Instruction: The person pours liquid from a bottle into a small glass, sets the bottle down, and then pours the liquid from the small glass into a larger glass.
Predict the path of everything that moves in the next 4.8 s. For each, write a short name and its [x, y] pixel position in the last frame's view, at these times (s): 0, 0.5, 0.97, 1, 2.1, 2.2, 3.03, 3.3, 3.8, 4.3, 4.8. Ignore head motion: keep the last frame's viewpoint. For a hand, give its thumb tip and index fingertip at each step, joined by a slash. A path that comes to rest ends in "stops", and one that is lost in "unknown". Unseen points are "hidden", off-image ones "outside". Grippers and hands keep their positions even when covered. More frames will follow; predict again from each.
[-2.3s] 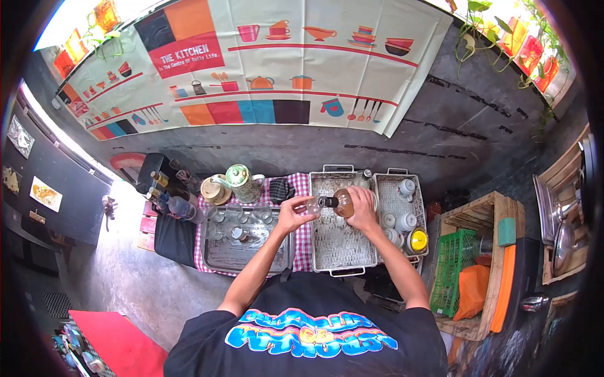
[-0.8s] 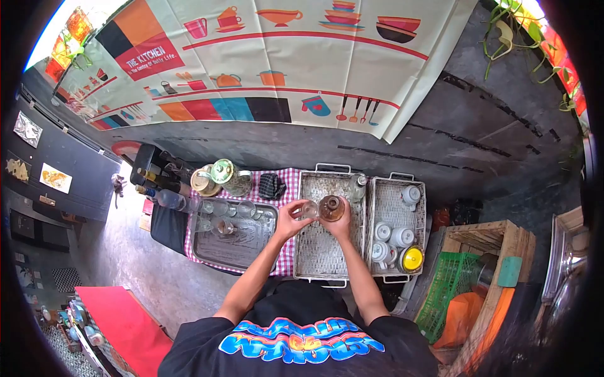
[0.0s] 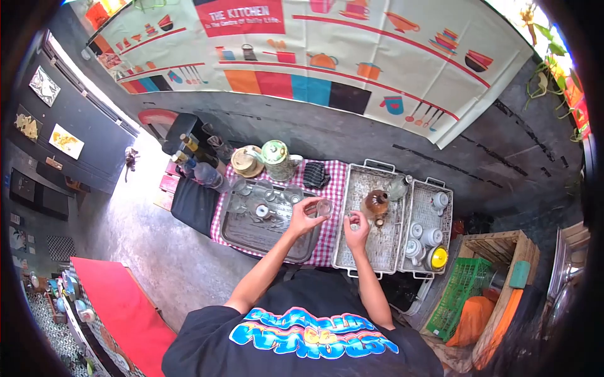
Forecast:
small clear shot glass: [321, 207] [264, 202] [234, 203] [234, 202] [237, 205] [240, 202] [254, 195] stops
larger clear drinking glass: [262, 212] [262, 212] [262, 212] [262, 212] [267, 214] [273, 210] [280, 203] stops
left hand: [328, 217]/[324, 199] [268, 210]/[266, 192] [239, 210]/[236, 194] [238, 210]/[235, 194] [242, 213]/[240, 195] [244, 212]/[243, 194] [256, 207]/[254, 187] stops
right hand: [346, 217]/[351, 212] [286, 210]/[288, 209] [269, 206]/[272, 207] [269, 206]/[272, 207] [280, 206]/[278, 220] [285, 205]/[284, 217] [295, 197]/[292, 210] stops

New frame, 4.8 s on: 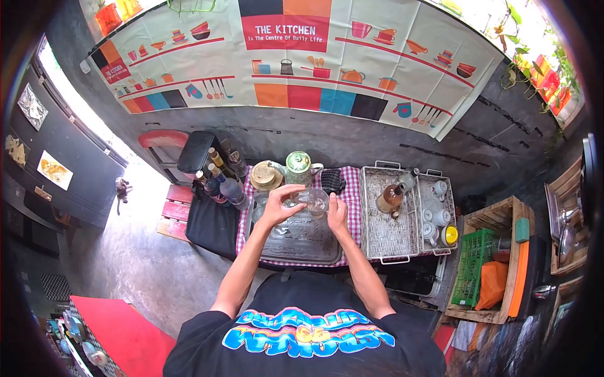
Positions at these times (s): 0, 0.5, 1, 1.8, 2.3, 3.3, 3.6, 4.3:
small clear shot glass: [301, 197] [301, 197] [299, 200] [297, 201] [295, 201] [280, 207] [270, 212] [263, 217]
larger clear drinking glass: [318, 202] [318, 202] [316, 204] [313, 205] [311, 205] [303, 210] [298, 215] [293, 220]
left hand: [305, 206]/[305, 188] [305, 206]/[305, 189] [303, 209]/[304, 191] [299, 210]/[301, 194] [298, 210]/[300, 193] [284, 217]/[280, 200] [273, 221]/[268, 204] [267, 225]/[261, 210]
right hand: [333, 194]/[331, 206] [332, 195]/[329, 207] [330, 196]/[328, 208] [328, 196]/[326, 208] [326, 196]/[324, 208] [317, 203]/[312, 216] [310, 207]/[305, 218] [303, 211]/[300, 222]

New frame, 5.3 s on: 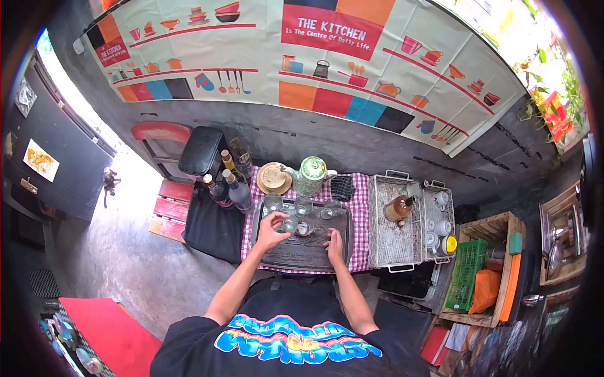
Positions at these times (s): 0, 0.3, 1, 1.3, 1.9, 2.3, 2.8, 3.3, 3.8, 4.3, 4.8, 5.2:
small clear shot glass: [287, 225] [298, 221] [369, 214] [390, 212] [396, 213] [395, 211] [394, 212] [389, 212] [387, 212] [386, 210] [383, 207] [383, 206]
left hand: [292, 234]/[287, 218] [301, 230]/[296, 213] [372, 222]/[368, 208] [393, 219]/[388, 205] [401, 220]/[395, 206] [397, 219]/[392, 206] [397, 220]/[392, 205] [393, 220]/[387, 206] [391, 220]/[385, 206] [390, 217]/[384, 202] stops
right hand: [334, 230]/[329, 228] [341, 226]/[334, 222] [404, 216]/[395, 214] [411, 211]/[414, 209] [398, 212]/[412, 196] [396, 213]/[411, 195] [396, 210]/[408, 194] [392, 210]/[411, 195] [392, 209]/[407, 196] [396, 215]/[408, 197] stops

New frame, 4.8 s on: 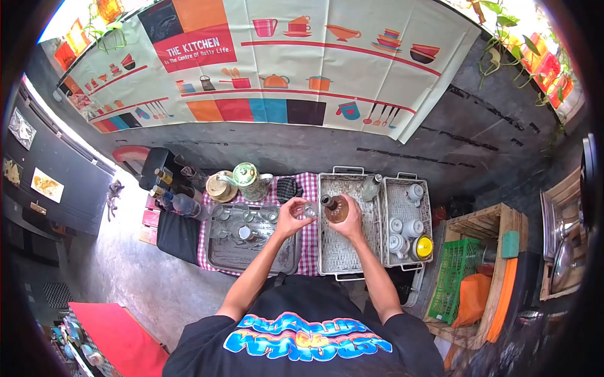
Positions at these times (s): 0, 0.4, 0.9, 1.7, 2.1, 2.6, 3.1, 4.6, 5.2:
round bottle of amber liquid: [336, 208] [333, 208] [330, 208] [331, 206] [331, 206] [331, 206] [331, 207] [349, 203] [354, 205]
small clear shot glass: [308, 210] [303, 210] [299, 210] [295, 212] [296, 213] [295, 213] [296, 213] [324, 210] [330, 213]
left hand: [314, 219]/[308, 202] [310, 218]/[305, 200] [304, 221]/[299, 203] [300, 224]/[296, 204] [300, 224]/[296, 205] [301, 224]/[296, 204] [302, 224]/[298, 205] [331, 220]/[322, 204] [336, 221]/[326, 207]
right hand: [331, 218]/[342, 195] [329, 217]/[338, 194] [329, 217]/[333, 193] [339, 217]/[329, 191] [338, 217]/[330, 191] [342, 215]/[329, 191] [342, 215]/[330, 191] [343, 212]/[357, 191] [342, 214]/[360, 194]

